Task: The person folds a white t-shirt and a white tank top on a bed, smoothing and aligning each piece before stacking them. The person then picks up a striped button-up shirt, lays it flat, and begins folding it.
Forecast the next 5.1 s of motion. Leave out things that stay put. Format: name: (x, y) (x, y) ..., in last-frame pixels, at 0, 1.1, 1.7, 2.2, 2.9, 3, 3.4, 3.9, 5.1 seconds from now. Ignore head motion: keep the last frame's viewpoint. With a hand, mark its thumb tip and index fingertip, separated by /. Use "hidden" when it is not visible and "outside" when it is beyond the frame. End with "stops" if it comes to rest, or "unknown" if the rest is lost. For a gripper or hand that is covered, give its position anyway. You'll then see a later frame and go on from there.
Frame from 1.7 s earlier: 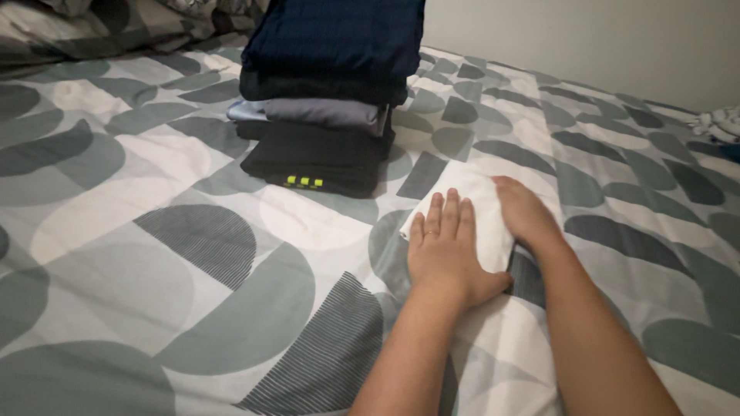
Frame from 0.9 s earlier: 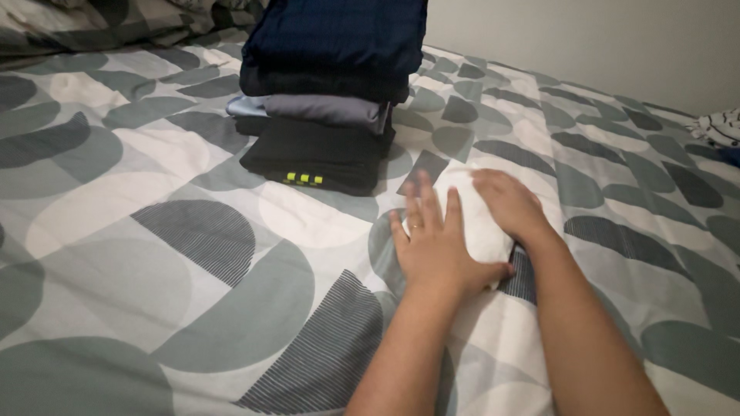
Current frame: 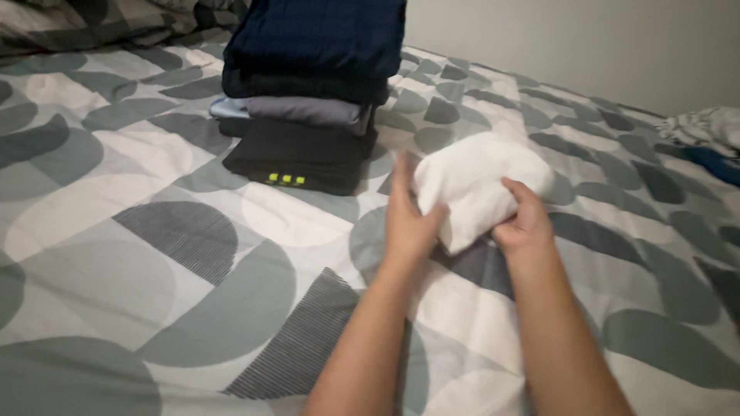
white t-shirt: (476, 187) (525, 218) (525, 212) (523, 212) (524, 210) (525, 209) (525, 218) (533, 221) (533, 217)
left hand: (447, 204)/(402, 147) (471, 199)/(455, 172) (486, 164)/(476, 148) (470, 164)/(470, 154) (458, 197)/(440, 190) (456, 191)/(438, 184) (460, 222)/(439, 200) (440, 207)/(454, 178) (493, 204)/(453, 202)
right hand: (504, 179)/(497, 170) (594, 244)/(597, 257) (600, 200)/(588, 219) (599, 201)/(593, 205) (595, 235)/(591, 243) (597, 235)/(596, 243) (579, 277)/(577, 273) (602, 272)/(611, 257) (580, 219)/(575, 227)

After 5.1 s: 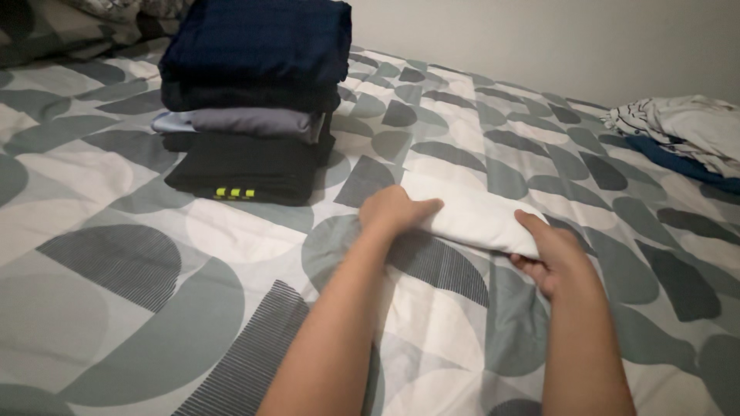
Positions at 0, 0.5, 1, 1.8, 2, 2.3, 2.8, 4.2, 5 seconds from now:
white t-shirt: (474, 216) (429, 183) (303, 142) (272, 150) (264, 147) (249, 136) (235, 156) stops
left hand: (438, 207)/(403, 206) (382, 166)/(366, 138) (231, 129)/(205, 91) (180, 136)/(149, 102) (242, 122)/(235, 104) (276, 127)/(271, 115) (327, 142)/(322, 119) (587, 209)/(561, 181) (605, 187)/(589, 167)
right hand: (519, 214)/(517, 222) (463, 201)/(462, 187) (341, 146)/(358, 125) (300, 153)/(324, 138) (294, 144)/(318, 118) (291, 147)/(293, 128) (358, 162)/(369, 147) (595, 204)/(612, 194) (654, 174)/(675, 154)

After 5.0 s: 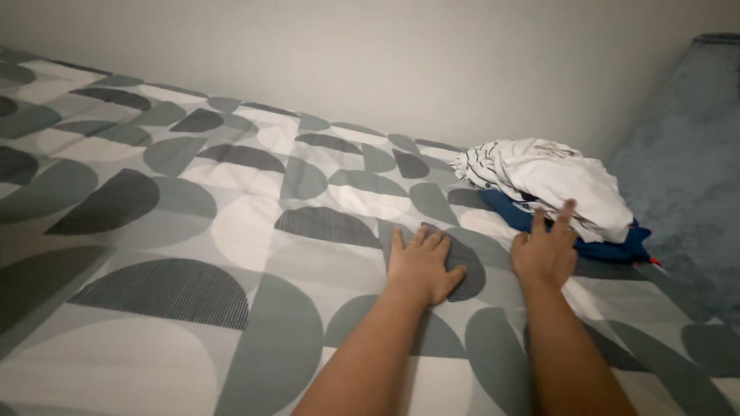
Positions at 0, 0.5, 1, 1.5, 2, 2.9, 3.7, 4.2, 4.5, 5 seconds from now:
white tank top: (575, 187) (575, 187) (541, 210) (449, 212) (434, 258) (329, 345) outside outside outside outside
left hand: (463, 270)/(444, 235) (461, 270)/(444, 237) (456, 264)/(440, 212) (427, 221)/(422, 207) (428, 240)/(415, 201) (79, 207)/(83, 142) outside outside (7, 250)/(21, 164) (152, 324)/(137, 295)
right hand: (523, 235)/(542, 208) (522, 236)/(551, 208) (463, 210)/(465, 208) (458, 201)/(476, 191) (434, 234)/(440, 191) (569, 285)/(592, 254) (309, 414)/(352, 352) (396, 326)/(411, 321) (416, 331)/(451, 301) (411, 330)/(418, 323)

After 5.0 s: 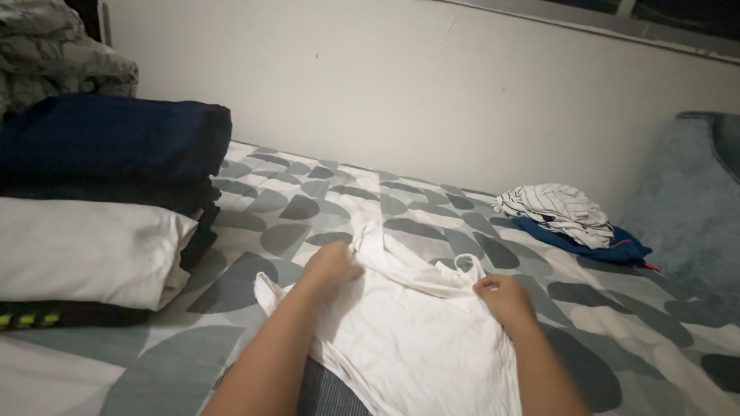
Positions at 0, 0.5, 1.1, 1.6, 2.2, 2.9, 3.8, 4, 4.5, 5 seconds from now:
white tank top: (416, 333) (419, 322) (408, 311) (415, 325) (403, 196) (419, 136) (418, 298) (425, 310) (426, 277) (430, 302)
left hand: (356, 267)/(343, 257) (345, 253)/(340, 232) (321, 281)/(314, 259) (326, 278)/(336, 252) (282, 76)/(275, 54) (286, 141)/(271, 119) (329, 249)/(337, 245) (332, 241)/(337, 243) (333, 220)/(326, 210) (335, 237)/(347, 224)
right hand: (478, 285)/(481, 285) (500, 248)/(503, 248) (429, 255)/(424, 240) (420, 290)/(408, 267) (526, 166)/(561, 158) (549, 182)/(550, 149) (532, 323)/(509, 302) (524, 318)/(519, 300) (515, 268)/(521, 256) (421, 267)/(421, 265)

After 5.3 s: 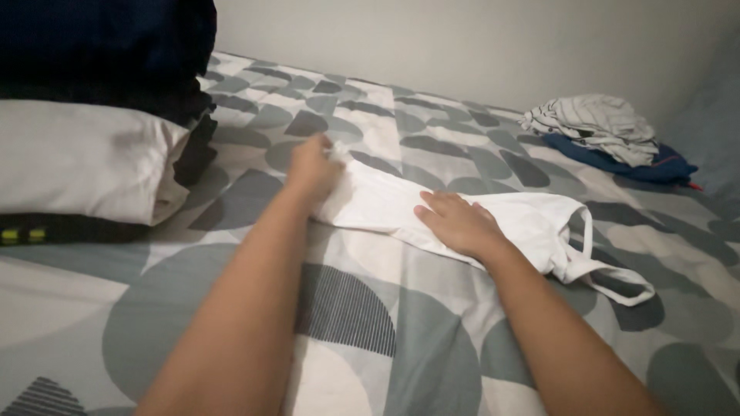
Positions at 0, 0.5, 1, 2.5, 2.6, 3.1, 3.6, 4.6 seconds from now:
white tank top: (451, 220) (443, 240) (449, 244) (482, 248) (482, 254) (493, 275) (467, 264) (494, 321)
left hand: (340, 165)/(332, 147) (339, 190)/(325, 173) (328, 241)/(314, 208) (345, 180)/(336, 165) (349, 177)/(340, 166) (362, 224)/(341, 240) (327, 250)/(326, 238) (339, 238)/(323, 241)
right hand: (422, 214)/(427, 197) (471, 245)/(479, 226) (515, 292)/(517, 264) (619, 244)/(636, 240) (607, 250)/(633, 245) (481, 264)/(481, 247) (537, 334)/(506, 291) (625, 339)/(616, 298)

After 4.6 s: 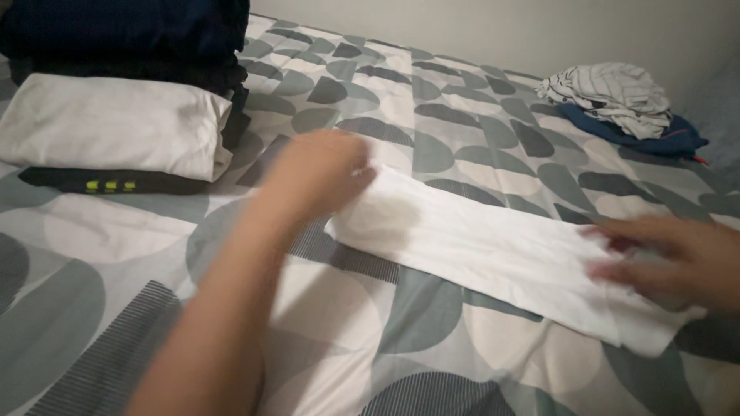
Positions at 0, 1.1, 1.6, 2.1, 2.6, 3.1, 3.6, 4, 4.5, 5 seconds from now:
white tank top: (491, 252) (484, 245) (475, 241) (479, 240) (493, 243) stops
left hand: (363, 177)/(348, 180) (380, 185)/(366, 156) (369, 154)/(366, 151) (375, 156)/(369, 140) (440, 219)/(435, 189) (422, 200)/(424, 164) (422, 205)/(405, 168) (451, 229)/(433, 188) (451, 230)/(432, 184) (501, 246)/(481, 200)
right hand: (604, 274)/(602, 244) (566, 231)/(567, 227) (573, 234)/(578, 230) (578, 226)/(581, 221) (453, 232)/(460, 205) (505, 230)/(531, 209) (481, 246)/(497, 219) (526, 268)/(549, 245) (565, 269)/(596, 246) (538, 257)/(553, 227)

